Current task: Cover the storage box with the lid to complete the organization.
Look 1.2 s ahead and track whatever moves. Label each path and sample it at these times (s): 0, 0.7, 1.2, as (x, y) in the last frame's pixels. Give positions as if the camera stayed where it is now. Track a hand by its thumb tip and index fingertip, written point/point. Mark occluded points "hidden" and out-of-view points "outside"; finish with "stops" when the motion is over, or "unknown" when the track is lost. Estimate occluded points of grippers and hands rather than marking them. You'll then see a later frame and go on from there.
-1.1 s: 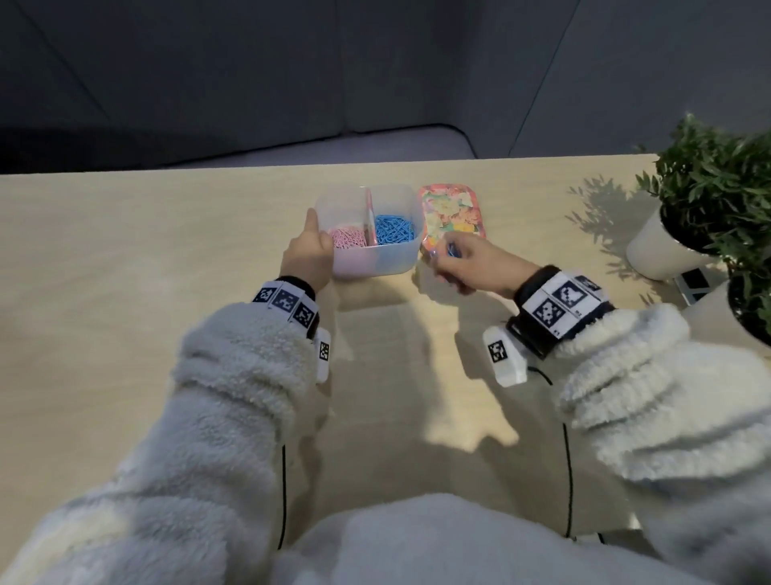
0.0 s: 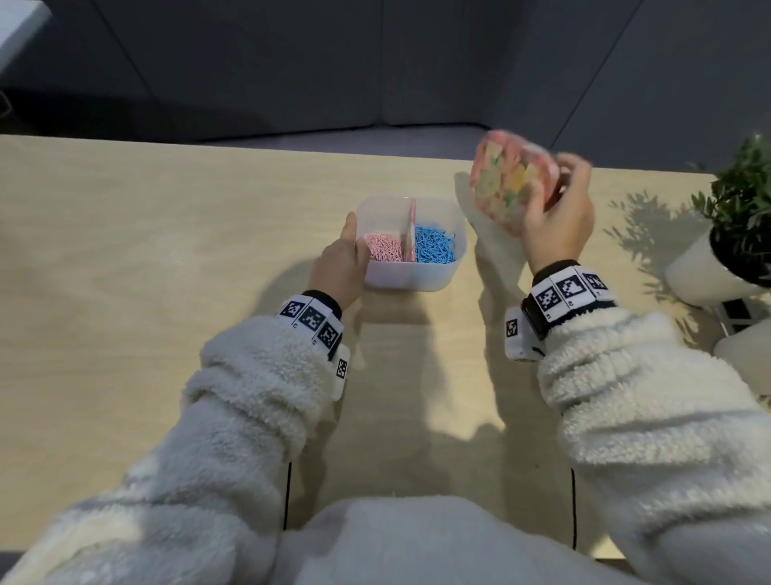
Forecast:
pink floral patterned lid: (512, 182) (413, 221) (411, 228)
left hand: (360, 238)/(350, 210) (368, 205)/(372, 195) (369, 212)/(375, 202)
right hand: (539, 184)/(555, 166) (428, 189)/(444, 201) (429, 200)/(447, 206)

